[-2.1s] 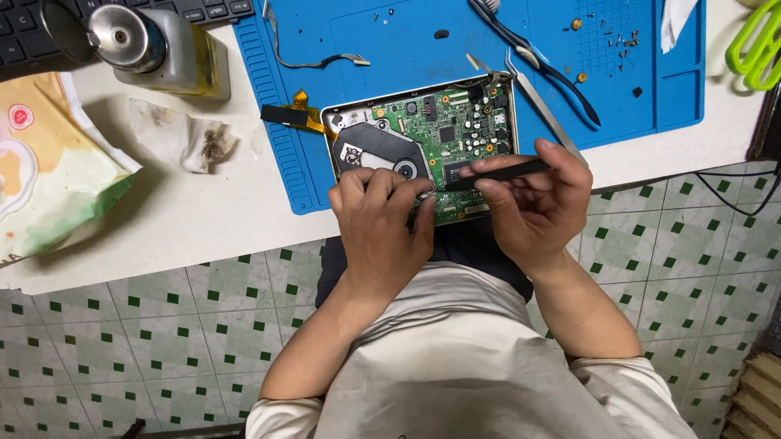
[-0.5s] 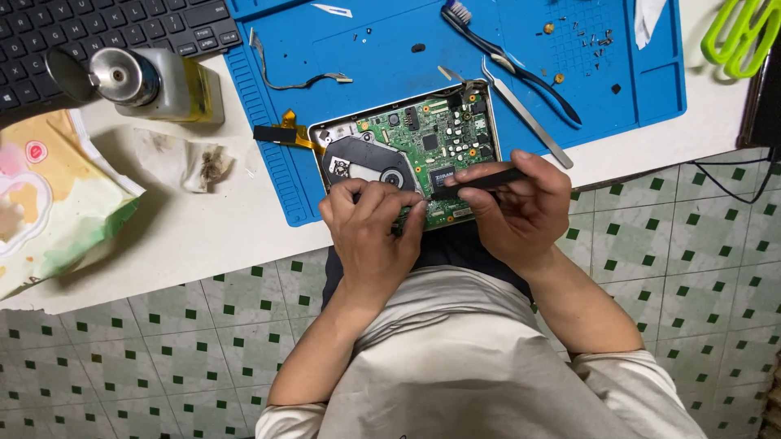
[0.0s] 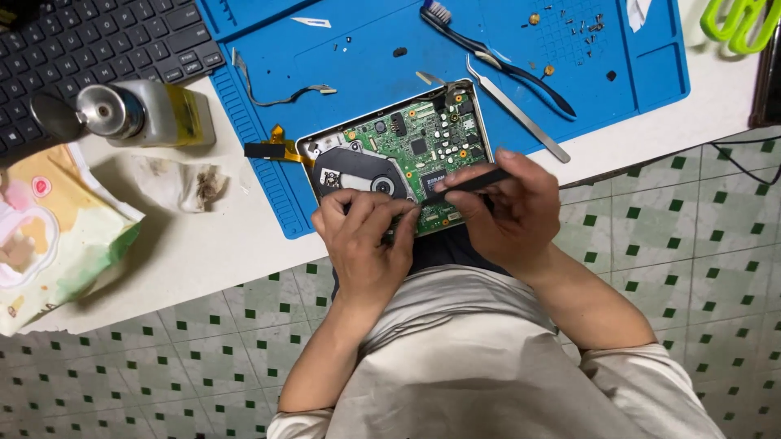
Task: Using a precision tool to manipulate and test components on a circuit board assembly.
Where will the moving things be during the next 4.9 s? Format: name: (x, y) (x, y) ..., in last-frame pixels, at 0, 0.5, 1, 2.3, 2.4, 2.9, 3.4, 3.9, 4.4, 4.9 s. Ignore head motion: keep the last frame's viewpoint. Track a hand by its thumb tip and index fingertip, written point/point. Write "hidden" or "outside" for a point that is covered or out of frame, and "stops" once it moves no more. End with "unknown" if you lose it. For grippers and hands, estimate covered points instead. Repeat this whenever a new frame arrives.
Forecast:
black precision screwdriver: (471, 185) (481, 191) (484, 207) (484, 206) (486, 212) (489, 215) (488, 215) (485, 207) (482, 210) (479, 210)
right hand: (455, 197)/(508, 150) (460, 198)/(467, 166) (472, 207)/(475, 187) (478, 212)/(506, 183) (476, 216)/(499, 190) (484, 218)/(511, 197) (477, 219)/(507, 196) (474, 213)/(518, 180) (467, 215)/(513, 186) (457, 215)/(488, 187)

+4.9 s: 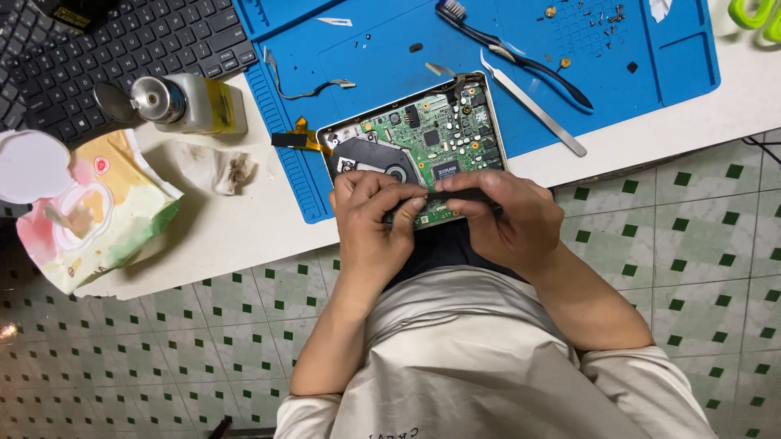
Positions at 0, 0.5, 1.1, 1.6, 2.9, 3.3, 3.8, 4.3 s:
black precision screwdriver: (476, 195) (468, 171) (463, 164) (467, 161) stops
left hand: (423, 199)/(424, 197) (401, 205)/(405, 200) (396, 229)/(404, 195) stops
right hand: (457, 202)/(483, 171) (451, 180)/(482, 138) (456, 164)/(491, 124) (461, 160)/(500, 119) (458, 159)/(497, 116) (458, 160)/(496, 117) (462, 159)/(502, 115) (466, 157)/(504, 114)

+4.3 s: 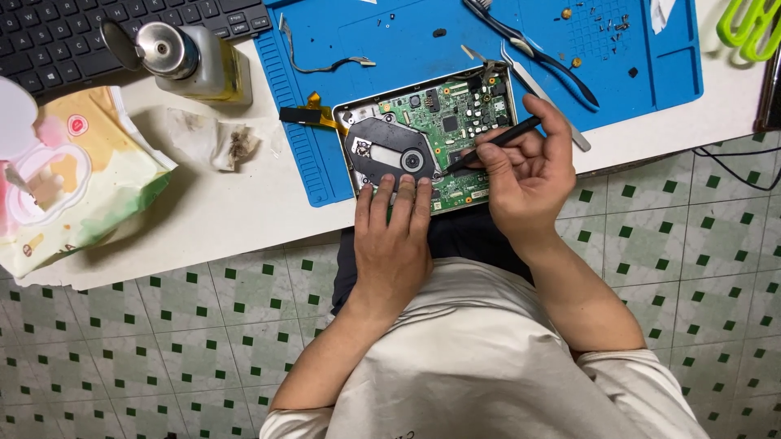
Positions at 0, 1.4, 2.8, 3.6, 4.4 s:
black precision screwdriver: (493, 145) (494, 147) (408, 139) (405, 138) (401, 140)
left hand: (418, 217)/(427, 180) (420, 236)/(434, 197) (399, 234)/(393, 187) (419, 236)/(393, 177) (415, 231)/(393, 178)
right hand: (490, 144)/(533, 103) (488, 147)/(536, 105) (405, 139)/(434, 94) (404, 136)/(428, 91) (400, 140)/(423, 95)

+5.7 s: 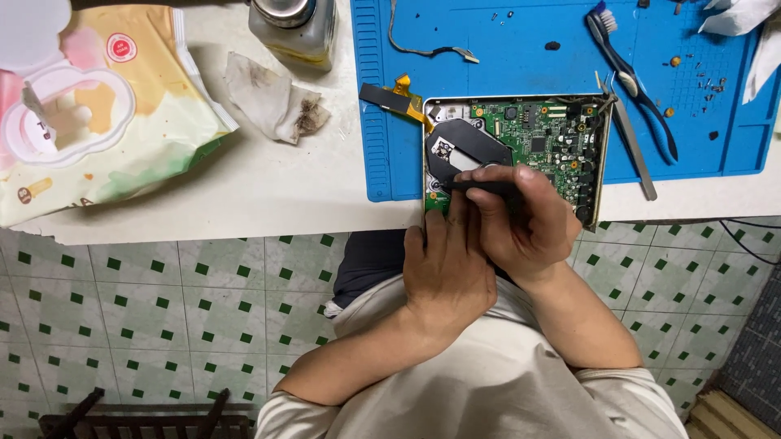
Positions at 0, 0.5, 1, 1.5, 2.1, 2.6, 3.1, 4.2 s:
black precision screwdriver: (495, 188) (490, 194) (483, 202) (480, 204) (479, 206) (484, 192) (496, 175) (506, 168)
left hand: (482, 255)/(471, 206) (481, 258)/(474, 227) (481, 256)/(474, 238) (480, 253)/(473, 230) (481, 252)/(474, 230) (479, 258)/(473, 231) (479, 259)/(474, 195) (479, 254)/(478, 192)
right hand: (476, 190)/(523, 163) (465, 194)/(502, 180) (452, 198)/(480, 199) (453, 200)/(483, 205) (452, 201)/(477, 208) (459, 192)/(497, 172) (491, 176)/(545, 141) (494, 168)/(552, 130)

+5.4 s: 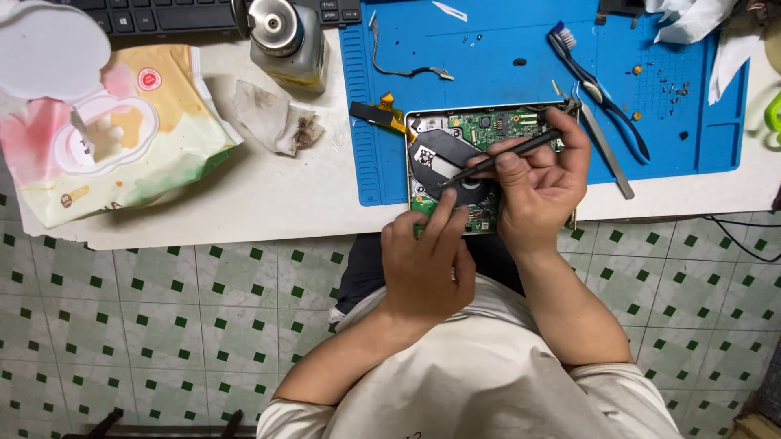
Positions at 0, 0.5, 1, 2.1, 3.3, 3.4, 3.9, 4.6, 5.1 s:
black precision screwdriver: (505, 154) (518, 160) (639, 120) (650, 100) (632, 109) (633, 108) (636, 108) (611, 148) (570, 156)
left hand: (456, 245)/(468, 206) (465, 196)/(461, 186) (441, 77)/(430, 84) (460, 46)/(459, 37) (474, 28)/(473, 38) (483, 33)/(480, 43) (469, 28)/(469, 38) (477, 139)/(477, 148) (473, 155)/(472, 161)
right hand: (506, 153)/(554, 116) (523, 158)/(568, 119) (632, 123)/(710, 96) (631, 105)/(709, 70) (616, 117)/(701, 76) (617, 117)/(701, 77) (620, 114)/(697, 78) (586, 158)/(692, 126) (546, 163)/(642, 143)

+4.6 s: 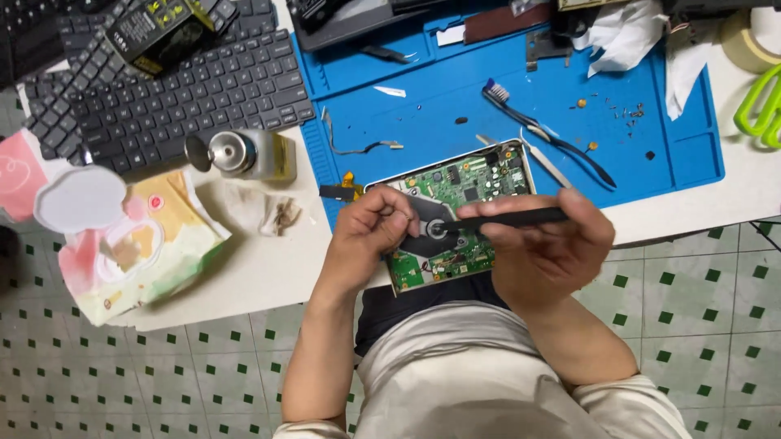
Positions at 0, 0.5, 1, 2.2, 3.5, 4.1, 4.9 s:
black precision screwdriver: (506, 219) (476, 228) (479, 229) (467, 207) (472, 285) (487, 274) (502, 304)
left hand: (408, 213)/(411, 220) (409, 226)/(409, 232) (411, 225)/(414, 228) (397, 219)/(405, 220) (408, 238)/(416, 241) (409, 242)/(415, 243) (420, 250)/(420, 254)
right hand: (494, 226)/(565, 197) (463, 232)/(529, 214) (465, 231)/(530, 208) (458, 212)/(513, 178) (464, 285)/(529, 302) (476, 275)/(552, 277) (489, 302)/(579, 318)

